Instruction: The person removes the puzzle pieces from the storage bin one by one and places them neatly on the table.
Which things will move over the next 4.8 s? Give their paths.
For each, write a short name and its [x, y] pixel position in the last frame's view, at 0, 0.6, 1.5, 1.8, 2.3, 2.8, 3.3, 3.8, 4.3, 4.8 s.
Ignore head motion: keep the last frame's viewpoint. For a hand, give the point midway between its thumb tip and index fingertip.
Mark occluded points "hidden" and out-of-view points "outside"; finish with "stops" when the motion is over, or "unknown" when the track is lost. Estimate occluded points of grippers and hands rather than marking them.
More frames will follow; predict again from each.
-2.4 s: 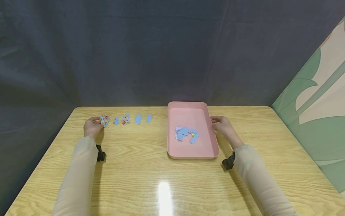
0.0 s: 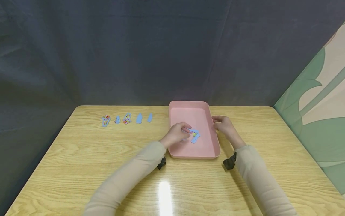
narrow plain blue puzzle piece: [196, 139] [196, 138] [198, 139] [198, 139] [197, 128] [176, 121] [160, 124] [151, 127] [148, 129] [148, 131]
left hand: [194, 132] [199, 137] [201, 140] [201, 141] [198, 130] [180, 123] [163, 123] [154, 125] [151, 128] [151, 128]

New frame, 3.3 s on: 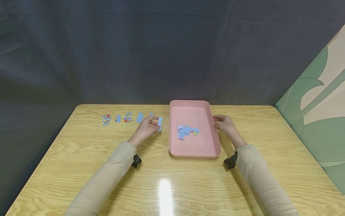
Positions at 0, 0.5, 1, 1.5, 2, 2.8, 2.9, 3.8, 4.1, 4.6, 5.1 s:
narrow plain blue puzzle piece: [160, 124] [151, 126] [149, 128] stops
left hand: [164, 122] [155, 124] [152, 127] [152, 127] [167, 122] [187, 125] [188, 125] [192, 128] [193, 129] [192, 129] [189, 125]

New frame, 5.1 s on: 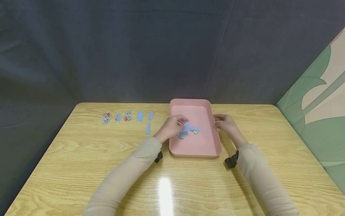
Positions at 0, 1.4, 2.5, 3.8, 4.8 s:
triangular blue puzzle piece: [187, 127] [142, 124] [139, 129] stops
left hand: [190, 124] [144, 122] [140, 125] [186, 121] [198, 127]

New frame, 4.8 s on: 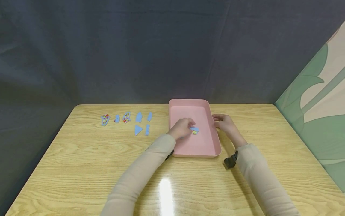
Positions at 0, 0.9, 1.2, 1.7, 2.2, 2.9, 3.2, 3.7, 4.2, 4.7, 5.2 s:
blue puzzle piece with yellow and red tip: [195, 130] [195, 131] [195, 131] [193, 130] [185, 123] [163, 122] [150, 122] [133, 125] [126, 129] stops
left hand: [197, 127] [197, 131] [197, 131] [196, 130] [189, 123] [167, 120] [155, 121] [136, 122] [128, 126] [127, 127] [132, 122]

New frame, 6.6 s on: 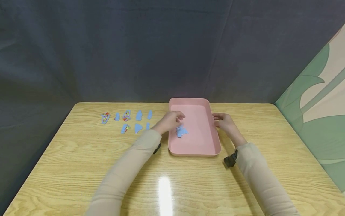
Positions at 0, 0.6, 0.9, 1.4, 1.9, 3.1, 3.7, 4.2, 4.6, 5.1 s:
long blue puzzle piece with lilac end: [180, 131] [180, 132] [180, 131] [181, 132] [181, 132] [163, 122] [136, 124] [120, 126] [113, 130] [114, 130]
left hand: [186, 121] [185, 125] [185, 126] [188, 129] [187, 128] [166, 115] [138, 118] [122, 121] [115, 125] [116, 125]

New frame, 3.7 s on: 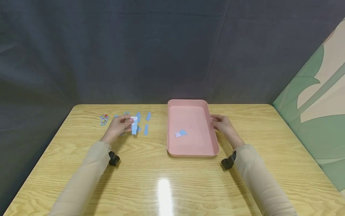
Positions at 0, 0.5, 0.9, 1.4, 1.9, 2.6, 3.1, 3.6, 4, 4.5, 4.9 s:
long blue puzzle piece with lilac end: [134, 125] [119, 128] [112, 131] stops
left hand: [137, 119] [121, 123] [114, 126] [115, 127] [114, 127] [121, 122] [153, 123] [175, 122] [184, 126] [186, 128] [185, 131]

